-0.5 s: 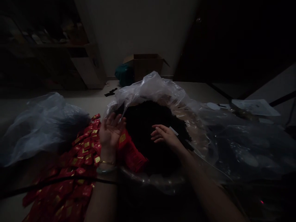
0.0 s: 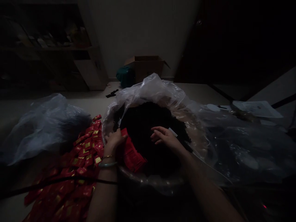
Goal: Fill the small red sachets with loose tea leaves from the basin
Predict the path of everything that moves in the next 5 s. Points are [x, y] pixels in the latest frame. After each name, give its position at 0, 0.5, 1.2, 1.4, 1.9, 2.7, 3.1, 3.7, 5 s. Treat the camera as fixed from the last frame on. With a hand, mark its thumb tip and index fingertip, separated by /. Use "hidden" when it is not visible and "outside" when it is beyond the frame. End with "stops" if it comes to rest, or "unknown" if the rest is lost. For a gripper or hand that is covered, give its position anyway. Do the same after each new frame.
red sachet with gold label: [123, 135] [126, 128] [149, 140] [151, 136] [154, 137] [155, 139] [153, 144] [158, 134] [153, 140]
left hand: [126, 135]/[121, 132] [126, 130]/[124, 126] [153, 136]/[147, 134] [150, 129]/[152, 135] [152, 132]/[154, 141] [157, 138]/[155, 140] [150, 130]/[148, 134] [150, 132]/[152, 133] [160, 147]/[159, 143]
right hand: [153, 131]/[151, 130] [153, 131]/[151, 129] [156, 129]/[153, 128] [156, 131]/[153, 133] [153, 138]/[152, 137] [151, 144]/[154, 146] [157, 131]/[159, 138] [155, 133]/[153, 137] [154, 138]/[154, 148]

